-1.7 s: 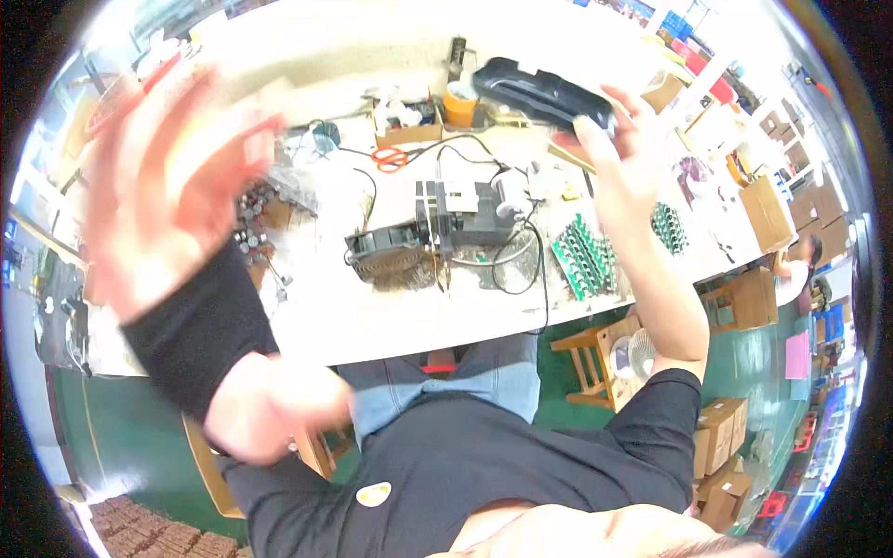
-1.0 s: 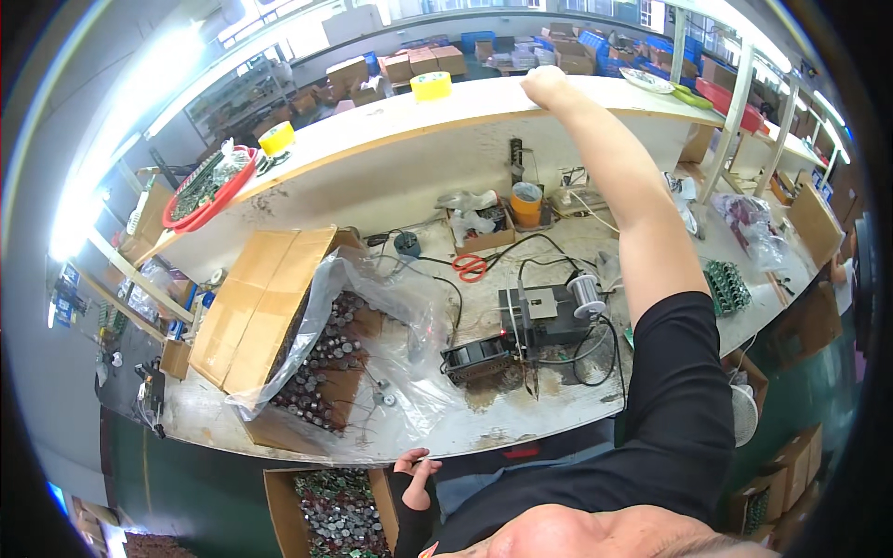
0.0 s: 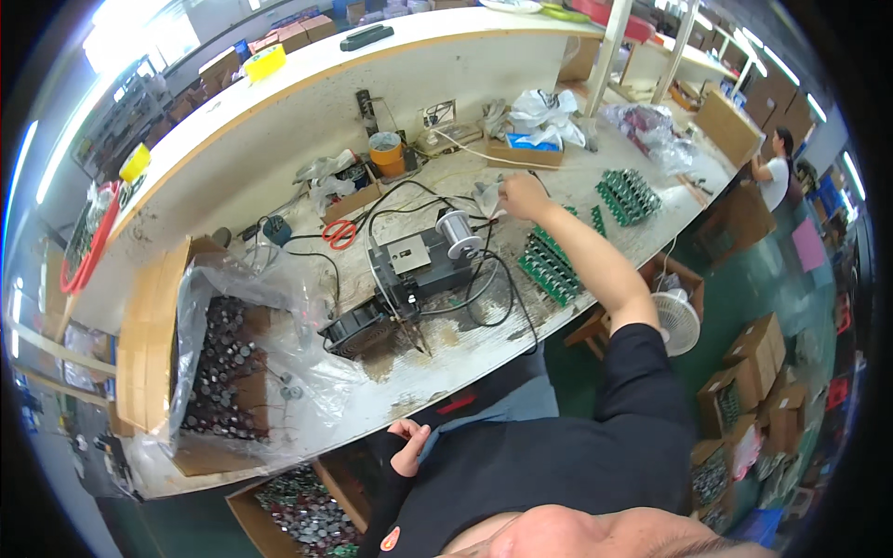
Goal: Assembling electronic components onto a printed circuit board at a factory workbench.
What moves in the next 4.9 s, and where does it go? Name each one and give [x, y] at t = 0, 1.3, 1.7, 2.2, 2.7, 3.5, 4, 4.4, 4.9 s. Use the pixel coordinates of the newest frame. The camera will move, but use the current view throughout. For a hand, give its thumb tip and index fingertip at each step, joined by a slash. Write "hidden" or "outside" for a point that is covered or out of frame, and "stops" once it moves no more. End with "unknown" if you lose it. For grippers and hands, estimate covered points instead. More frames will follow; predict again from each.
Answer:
left hand: [426, 428]/[415, 439] [390, 480]/[369, 481] [373, 490]/[364, 488] [351, 486]/[345, 475] [335, 442]/[332, 429] [321, 417]/[325, 402] [311, 417]/[322, 401] [318, 470]/[329, 435] [274, 540]/[263, 486]
right hand: [504, 200]/[505, 196] [375, 470]/[385, 471] [368, 481]/[381, 479] [355, 479]/[363, 480] [369, 494]/[370, 490] [357, 485]/[362, 482] [365, 503]/[368, 497] [376, 505]/[379, 499] [346, 493]/[347, 494]

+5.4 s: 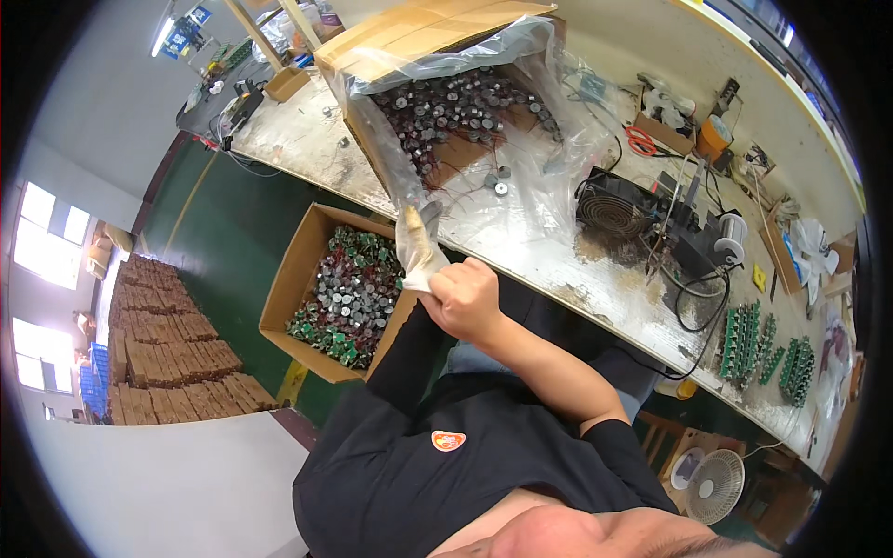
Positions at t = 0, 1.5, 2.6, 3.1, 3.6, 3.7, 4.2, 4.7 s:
clear plastic bag of round wired components: [458, 126] [458, 126] [458, 126] [458, 126] [458, 126] [458, 126] [498, 110] [485, 144]
left hand: [392, 216]/[407, 205] [494, 279]/[495, 316] [484, 288]/[463, 305] [492, 256]/[489, 264] [492, 145]/[472, 127] [478, 114]/[448, 99] [414, 57]/[442, 67] [534, 161]/[541, 174]
right hand: [420, 290]/[445, 298] [456, 322]/[454, 310] [680, 404]/[676, 409] [763, 382]/[763, 394] [762, 382]/[760, 391] [763, 385]/[760, 395] [768, 391]/[772, 403] [618, 123]/[614, 98]

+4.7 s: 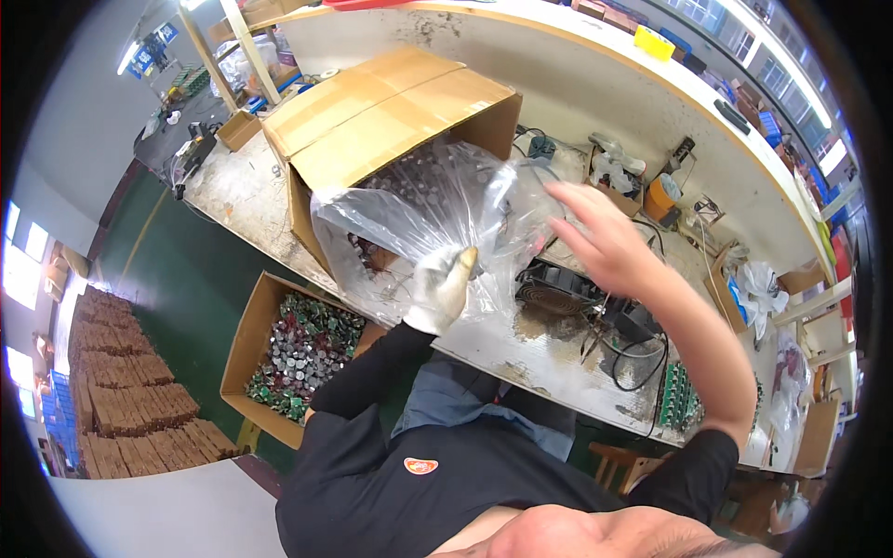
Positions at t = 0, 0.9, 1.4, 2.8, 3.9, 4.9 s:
clear plastic bag of round wired components: [426, 223] [419, 238] [396, 243] [412, 242] [447, 237] [431, 248]
large taped cardboard box: [384, 119] [384, 119] [384, 119] [384, 119] [384, 119] [336, 135]
left hand: [472, 252]/[479, 263] [509, 263]/[502, 273] [531, 275]/[527, 239] [401, 305]/[346, 286] [450, 294]/[401, 241] [416, 153]/[422, 151]
right hand: [559, 224]/[558, 193] [417, 151]/[410, 142] [360, 169]/[362, 149] [369, 142]/[366, 119] [447, 185]/[471, 141] [469, 139]/[472, 142]

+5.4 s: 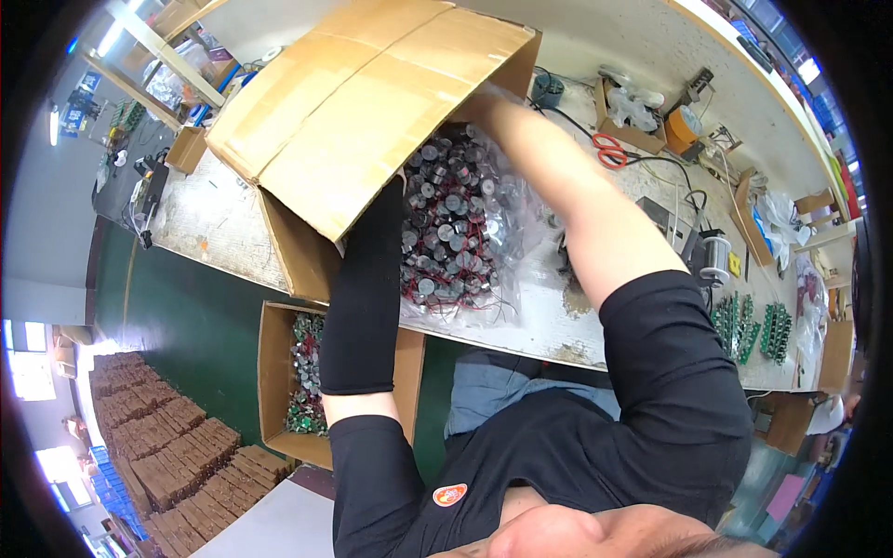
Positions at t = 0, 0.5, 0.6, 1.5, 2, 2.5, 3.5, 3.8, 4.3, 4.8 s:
clear plastic bag of round wired components: [453, 216] [454, 213] [457, 208] [455, 193] [474, 205] stops
large taped cardboard box: [363, 112] [364, 106] [367, 101] [362, 84] stops
small round silver component with wires: hidden hidden hidden hidden [495, 192] hidden hidden hidden hidden [532, 310]
left hand: [400, 120]/[377, 107] [389, 127]/[366, 120] [390, 130]/[367, 122] [476, 303]/[424, 261] [489, 181]/[479, 163] [478, 131]/[477, 126] [523, 299]/[519, 286] [522, 302]/[526, 292] [535, 312]/[534, 308] [558, 320]/[556, 315]
right hand: [420, 96]/[414, 80] [504, 213]/[489, 185] [553, 232]/[544, 205] [567, 131]/[563, 121] [688, 246]/[694, 184] [737, 395]/[738, 386] [710, 377]/[712, 373] [721, 369]/[725, 366] [707, 338]/[711, 332] [656, 299]/[658, 300]

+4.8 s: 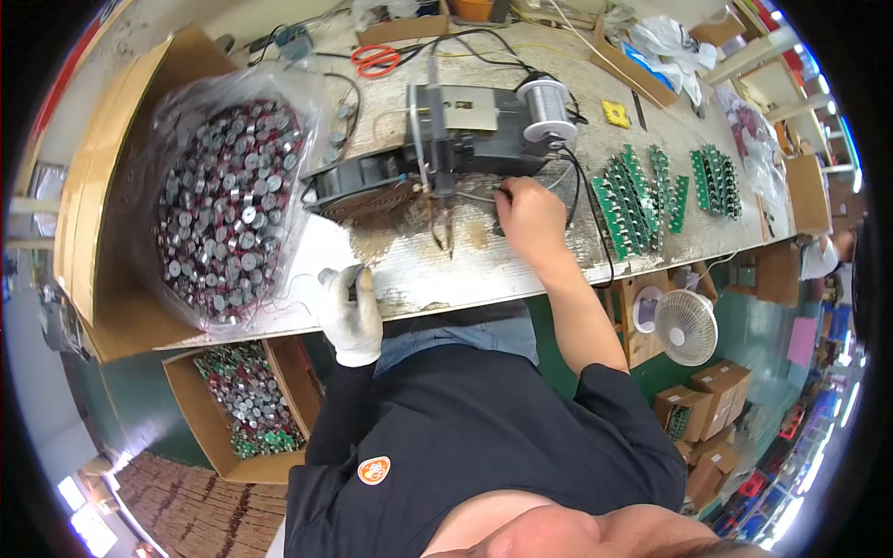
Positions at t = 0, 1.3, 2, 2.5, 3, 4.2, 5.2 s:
small round silver component with wires: [326, 278] [332, 274] [333, 275] [332, 274] [334, 275] [334, 271] [353, 273]
right hand: [501, 195]/[507, 194] [499, 260]/[491, 249] [480, 260]/[478, 255] [484, 263]/[478, 258] [479, 253]/[472, 250] [563, 207]/[565, 204] [633, 185]/[646, 174]

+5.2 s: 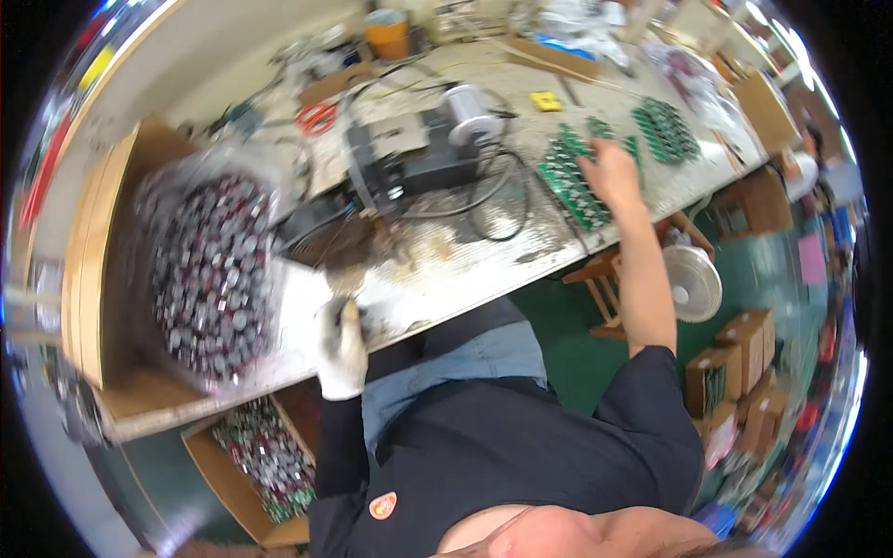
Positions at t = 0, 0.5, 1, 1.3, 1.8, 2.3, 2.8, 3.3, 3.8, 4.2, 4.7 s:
small round silver component with wires: [336, 310] [345, 308] [347, 307] [356, 304] hidden hidden hidden hidden hidden hidden hidden
long green circuit board strip: [597, 148] [516, 254] [480, 287] [450, 311] [443, 309] [441, 307] [441, 306] [441, 306] [444, 311] stops
left hand: [352, 305]/[348, 297] [381, 301]/[386, 293] [390, 299]/[396, 298] [404, 291]/[410, 293] [403, 284]/[409, 289] [401, 279]/[407, 283] [403, 278]/[410, 283] [405, 280]/[412, 284] [410, 288]/[415, 291] stops
right hand: [584, 161]/[594, 147] [525, 262]/[523, 225] [476, 274]/[474, 251] [451, 300]/[448, 270] [446, 301]/[441, 268] [444, 295]/[439, 266] [443, 294]/[439, 267] [444, 295]/[438, 267] [446, 299]/[441, 270] stops

